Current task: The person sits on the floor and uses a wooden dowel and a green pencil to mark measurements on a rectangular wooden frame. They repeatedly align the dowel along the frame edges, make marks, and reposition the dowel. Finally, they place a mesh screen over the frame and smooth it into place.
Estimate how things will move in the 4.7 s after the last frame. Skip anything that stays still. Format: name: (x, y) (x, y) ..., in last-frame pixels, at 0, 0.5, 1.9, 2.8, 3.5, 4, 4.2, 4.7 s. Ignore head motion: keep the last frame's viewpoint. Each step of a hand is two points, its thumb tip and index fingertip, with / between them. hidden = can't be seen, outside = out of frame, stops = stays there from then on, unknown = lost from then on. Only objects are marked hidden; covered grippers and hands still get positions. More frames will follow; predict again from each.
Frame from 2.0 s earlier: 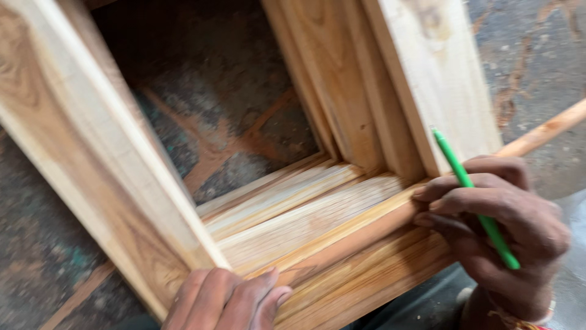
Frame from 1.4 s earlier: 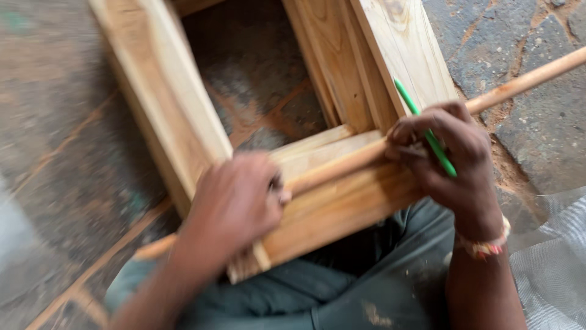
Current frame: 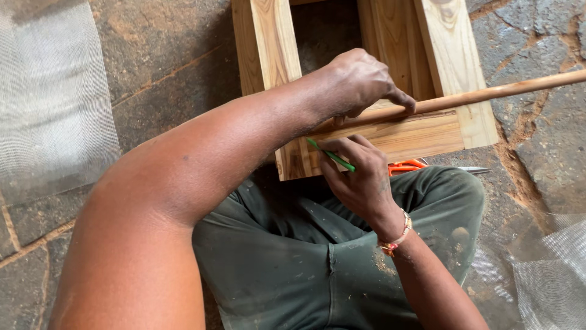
long wooden dowel: (458, 98) (460, 100) (484, 98) (486, 95) (476, 93) (419, 46) (374, 31) (385, 4)
green pencil: (331, 155) (324, 161) (491, 126) (372, 145) (438, 197) (501, 148) (479, 169) (351, 115)
rectangular wooden frame: (362, 46) (362, 46) (362, 46) (362, 46) (362, 46) (351, 43) (349, 51) (343, 57)
left hand: (349, 106)/(411, 106) (354, 104)/(413, 107) (331, 121)/(394, 110) (335, 115)/(394, 105) (338, 119)/(335, 113) (318, 83)/(316, 70) (304, 78)/(300, 66) (283, 73)/(276, 63)
right hand: (322, 153)/(323, 144) (316, 154)/(317, 147) (472, 114)/(474, 111) (374, 138)/(376, 135) (426, 183)/(434, 177) (444, 142)/(484, 135) (418, 164)/(463, 153) (327, 191)/(341, 128)

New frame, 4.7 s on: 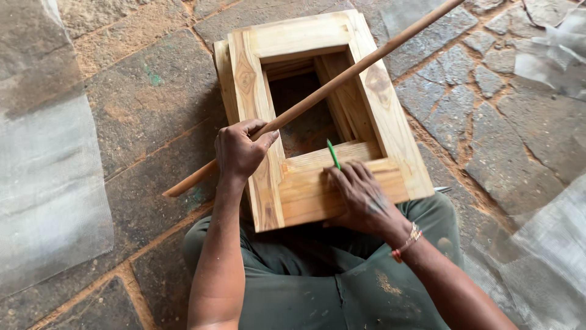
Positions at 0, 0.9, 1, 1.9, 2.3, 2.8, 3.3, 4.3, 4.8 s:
long wooden dowel: (343, 77) (389, 78) (394, 81) (446, 112) (429, 126) (431, 132) stops
green pencil: (334, 158) (318, 235) (325, 222) (385, 116) (386, 115) (388, 117) stops
rectangular wooden frame: (320, 115) (336, 178) (336, 182) (356, 226) (351, 215) stops
left hand: (275, 132)/(268, 125) (288, 135)/(286, 123) unknown
right hand: (326, 226)/(328, 169) (334, 301)/(330, 261) (331, 307)/(330, 279) (377, 140)/(377, 130) (382, 137)/(381, 129) (378, 136)/(383, 132) (383, 135)/(385, 134) stops

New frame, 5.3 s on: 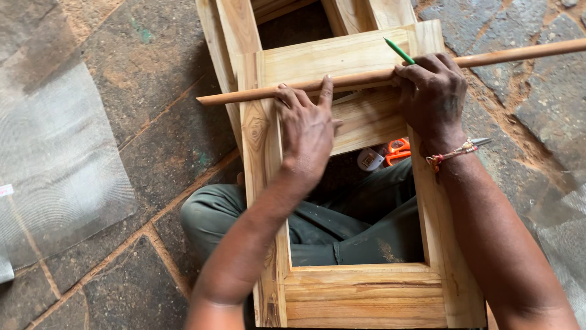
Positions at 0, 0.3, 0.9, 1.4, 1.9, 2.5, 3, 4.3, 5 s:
long wooden dowel: (456, 62) (458, 61) (463, 61) (463, 62) (476, 60) (446, 62) (442, 62) (471, 56) (475, 58)
green pencil: (400, 52) (402, 51) (405, 54) (404, 53) (409, 45) (328, 40) (283, 58) (366, 37) (451, 27)
left hand: (339, 124)/(326, 71) (359, 126)/(324, 74) (361, 109)/(335, 78) (359, 106)/(336, 78) (360, 104)/(338, 78) (362, 101)/(337, 77) (356, 108)/(344, 94) (365, 105)/(335, 77) (365, 105)/(336, 76)
right hand: (400, 73)/(399, 74) (404, 72)/(401, 72) (404, 76)/(402, 71) (406, 76)/(403, 70) (404, 68)/(406, 62) (317, 34)/(313, 40) (271, 61)/(277, 63) (353, 37)/(362, 46) (439, 29)/(446, 36)

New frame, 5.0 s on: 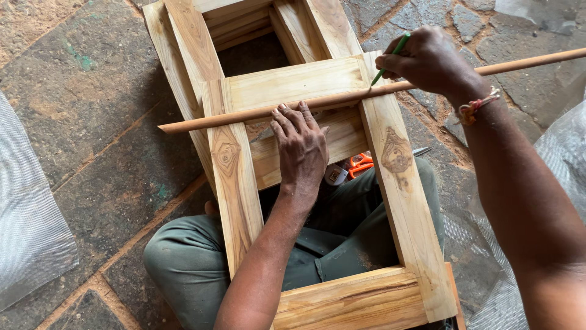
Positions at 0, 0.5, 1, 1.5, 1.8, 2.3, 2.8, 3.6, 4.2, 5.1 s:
long wooden dowel: (412, 84) (408, 83) (397, 85) (424, 77) (442, 31) (437, 46) (432, 60) (494, 143) (490, 105) (290, 89)
green pencil: (390, 60) (309, 69) (221, 81) (460, 67) (494, 7) outside outside (483, 177) (491, 121) (376, 157)
left hand: (327, 126)/(299, 102) (327, 125)/(297, 99) (321, 126)/(303, 116) (324, 120)/(303, 96) (334, 121)/(321, 100) (327, 131)/(318, 122) (326, 129)/(319, 129) (447, 250)/(440, 237) (304, 244)/(296, 230) (306, 247)/(302, 227)
right hand: (381, 61)/(386, 66) (309, 79)/(327, 84) (222, 85)/(240, 93) (454, 87)/(448, 75) (477, 36)/(483, 45) outside outside (455, 174)/(473, 166) (471, 131)/(484, 115) (346, 179)/(360, 151)

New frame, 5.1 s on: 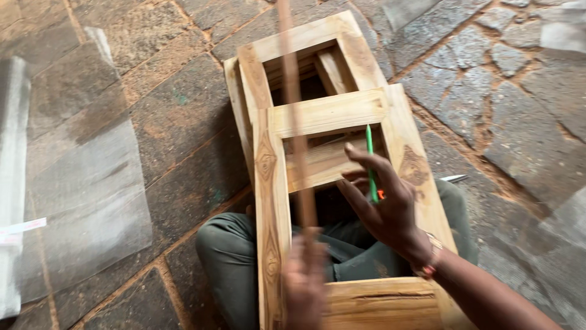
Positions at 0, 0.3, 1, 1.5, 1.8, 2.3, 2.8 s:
long wooden dowel: (295, 105) (163, 118) (159, 129) (149, 129) stops
green pencil: (371, 163) (399, 228) (391, 210) (372, 131) (450, 121) (437, 120) (432, 122)
rectangular wooden frame: (348, 202) (348, 202) (341, 156) (322, 99) (319, 98) stops
left hand: (317, 244)/(318, 231) (201, 267)/(193, 260) (218, 275)/(210, 276) (187, 272)/(183, 269) (237, 173)/(221, 166) (269, 149)/(250, 143) (263, 143)/(252, 136)
right hand: (346, 181)/(356, 157) (388, 254)/(379, 241) (409, 261)/(379, 213) (366, 183)/(357, 128) (407, 127)/(428, 112) (410, 110)/(420, 111) (401, 118)/(414, 116)

